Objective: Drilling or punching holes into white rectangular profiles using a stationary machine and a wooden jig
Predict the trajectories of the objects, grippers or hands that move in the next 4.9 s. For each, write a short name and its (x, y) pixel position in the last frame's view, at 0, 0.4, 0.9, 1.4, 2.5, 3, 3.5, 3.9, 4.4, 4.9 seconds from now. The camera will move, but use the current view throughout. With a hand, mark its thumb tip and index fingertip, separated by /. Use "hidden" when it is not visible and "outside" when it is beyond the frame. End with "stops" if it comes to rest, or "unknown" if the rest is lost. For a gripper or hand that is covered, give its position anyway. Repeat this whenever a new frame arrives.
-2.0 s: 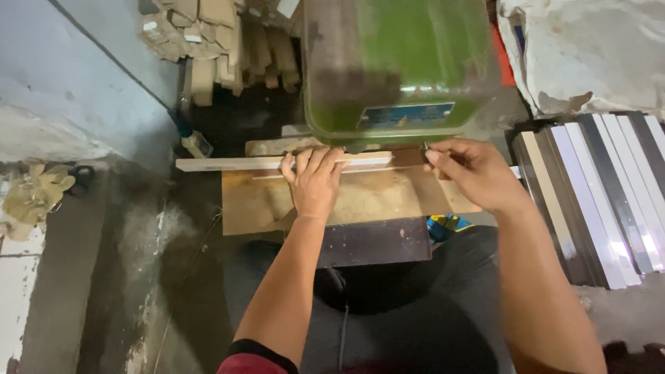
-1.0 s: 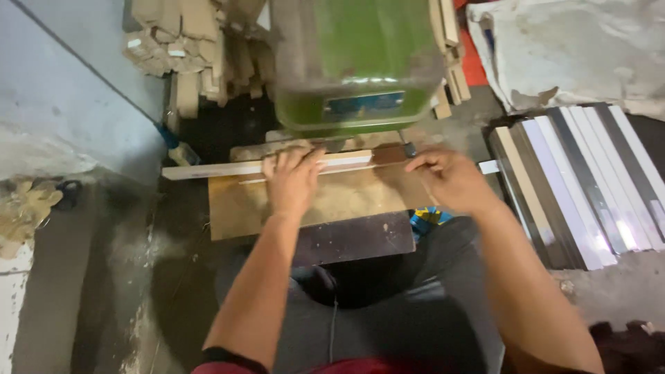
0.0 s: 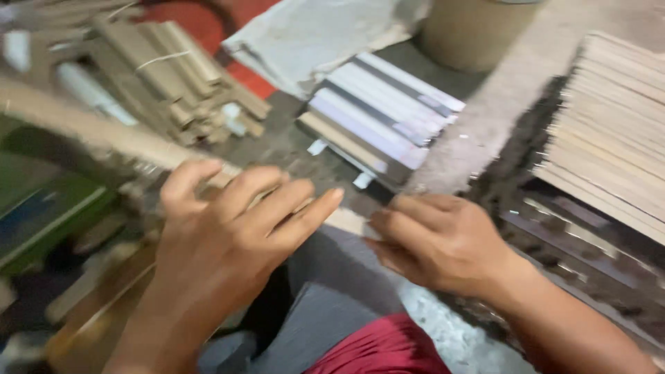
pale rectangular profile with grey side: (171, 157) outside outside outside hidden hidden hidden hidden hidden hidden
cream rectangular profile with logo sticker: (343, 142) (343, 142) (343, 142) (343, 142) (343, 142) (348, 154) (342, 153) (319, 143) (230, 224) (178, 237)
left hand: (305, 204)/(336, 190) (630, 190)/outside outside outside (377, 174)/(372, 172) (372, 181)/(365, 181) (362, 175)/(361, 181) (308, 189)/(308, 179) (141, 308)/(143, 298) (82, 320)/(76, 328)
right hand: (370, 242)/(380, 226) outside outside outside (392, 180)/(400, 186) (393, 186)/(402, 196) (374, 189)/(381, 191) (353, 134)/(354, 134) (273, 159)/(288, 150) (246, 176)/(247, 176)

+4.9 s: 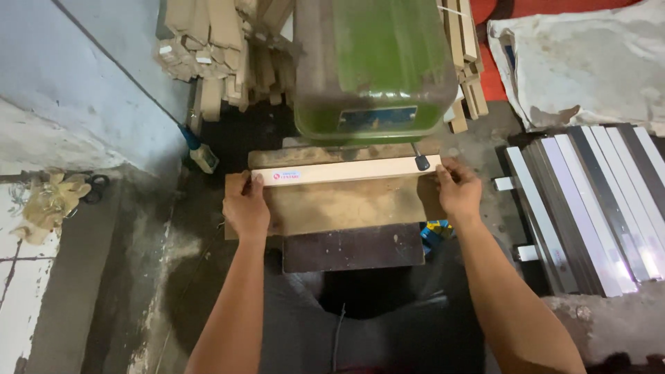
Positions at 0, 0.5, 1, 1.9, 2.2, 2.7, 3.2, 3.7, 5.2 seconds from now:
drill press feed handle with black knobs: (421, 161) (421, 161) (421, 161) (420, 157) (416, 156) (405, 154) (439, 142) (439, 143) (429, 163)
left hand: (261, 180)/(251, 181) (260, 177)/(251, 174) (261, 178)/(251, 174) (336, 179)/(336, 170) (336, 179)/(335, 172) (331, 178)/(334, 169) (336, 178)/(333, 166) (336, 175)/(333, 165) (321, 176)/(319, 165)
right hand: (440, 167)/(440, 167) (443, 169)/(441, 168) (441, 169)/(440, 168) (417, 147)/(418, 158) (416, 96)/(412, 98) (448, 86)/(448, 59) (446, 149)/(438, 138) (448, 147)/(442, 137) (444, 160)/(442, 157)

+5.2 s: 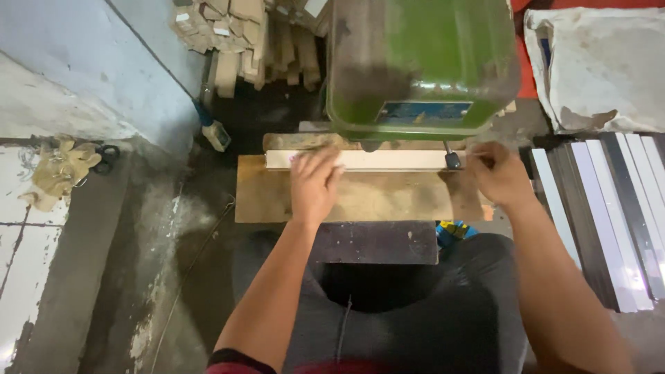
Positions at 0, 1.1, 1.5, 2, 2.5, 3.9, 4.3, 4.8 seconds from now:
cream rectangular profile with logo sticker: (365, 160) (410, 162) stops
drill press feed handle with black knobs: (452, 159) (452, 159) (452, 159) (448, 160) (445, 155) (473, 141) (478, 138) (446, 161)
left hand: (338, 166)/(337, 154) (316, 162)/(313, 166) (314, 160)/(310, 160) (356, 171)/(352, 156) (355, 169)/(354, 157) (357, 167)/(353, 153) (356, 168)/(352, 158) (352, 169)/(350, 160)
right hand: (471, 159)/(468, 156) (511, 166)/(504, 172) (510, 161)/(506, 166) (460, 163)/(452, 159) (439, 117)/(434, 123) (476, 156)/(479, 139) (484, 144)/(485, 130) (488, 54)/(488, 43)

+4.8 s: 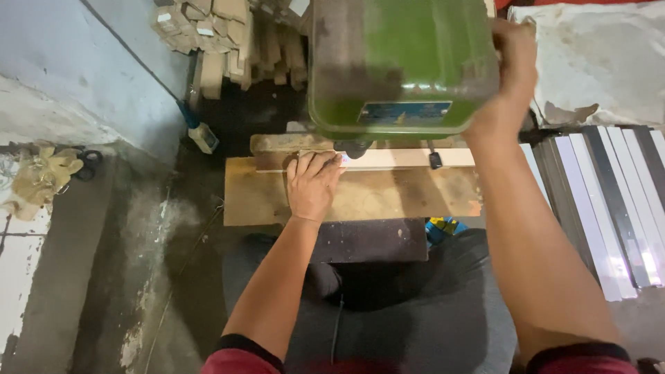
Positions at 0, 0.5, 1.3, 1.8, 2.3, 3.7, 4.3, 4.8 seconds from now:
cream rectangular profile with logo sticker: (395, 158) (394, 158) (442, 158) (442, 155) (439, 154) (436, 152) (440, 163) (438, 163)
drill press feed handle with black knobs: (434, 158) (436, 155) (436, 155) (436, 155) (436, 155) (485, 114) (460, 133) (460, 134)
left hand: (342, 168)/(341, 159) (332, 164)/(327, 153) (343, 160)/(343, 166) (343, 158)/(343, 167) (341, 160)/(340, 167) stops
right hand: (471, 51)/(471, 40) (469, 148)/(458, 155) (536, 163)/(530, 168) (533, 157)/(530, 159) (474, 150)/(463, 150) (481, 113)/(480, 92) (469, 141)/(466, 135) (466, 140)/(468, 132)

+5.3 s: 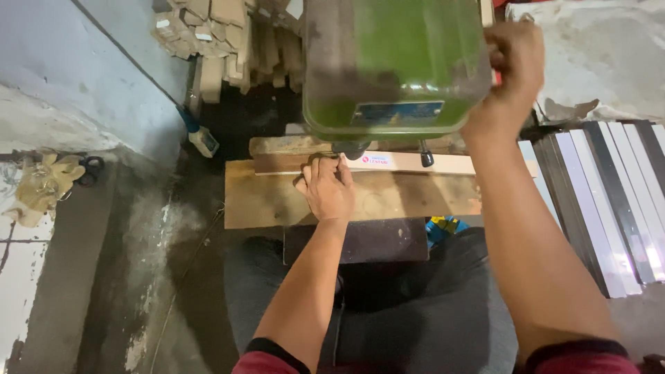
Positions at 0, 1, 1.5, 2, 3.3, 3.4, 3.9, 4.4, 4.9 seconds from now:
cream rectangular profile with logo sticker: (439, 163) (419, 164) (310, 166) (307, 161) stops
drill press feed handle with black knobs: (426, 157) (430, 155) (430, 155) (430, 155) (440, 154) (433, 155) (456, 138) (456, 136) (475, 114)
left hand: (341, 161)/(340, 170) (317, 169)/(321, 165) (208, 178)/(207, 177) (206, 166)/(198, 164) (336, 170)/(342, 157) (338, 169)/(344, 156) (345, 169)/(342, 156) stops
right hand: (473, 55)/(476, 46) (515, 175)/(514, 172) (405, 163)/(411, 165) (404, 161)/(407, 158) (457, 32)/(453, 13) (462, 49)/(466, 19) (462, 149)/(459, 133) (463, 147)/(462, 133) (471, 120)/(473, 104)

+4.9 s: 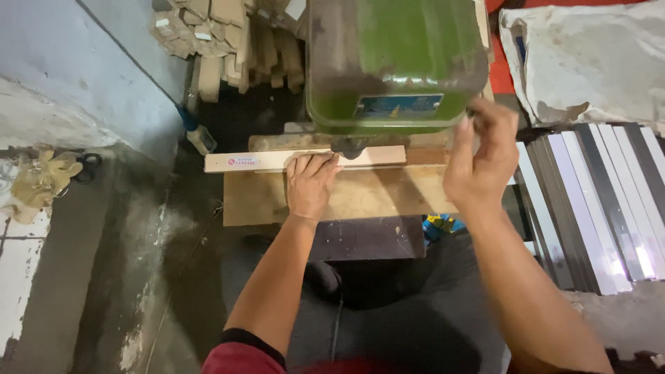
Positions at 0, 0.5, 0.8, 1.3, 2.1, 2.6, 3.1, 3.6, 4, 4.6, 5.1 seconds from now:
cream rectangular profile with logo sticker: (304, 159) (305, 159) (308, 160) (291, 164) (265, 162) stops
drill press feed handle with black knobs: (471, 113) (446, 143) (437, 153) (433, 154) (433, 154) (433, 154) (447, 147) (427, 159) (459, 132) (451, 137) (451, 135)
left hand: (342, 169)/(338, 158) (341, 170)/(338, 159) (310, 167)/(311, 157) (206, 166)/(191, 170) (190, 159)/(159, 156) (342, 173)/(340, 159) stops
right hand: (467, 119)/(469, 104) (442, 87)/(441, 69) (443, 154)/(434, 158) (389, 172)/(387, 171) (362, 165)/(362, 164) (453, 148)/(432, 169) (409, 113)/(400, 131) (455, 47)/(457, 24) (477, 133)/(457, 123) (465, 144)/(450, 134) (451, 141)/(451, 129)

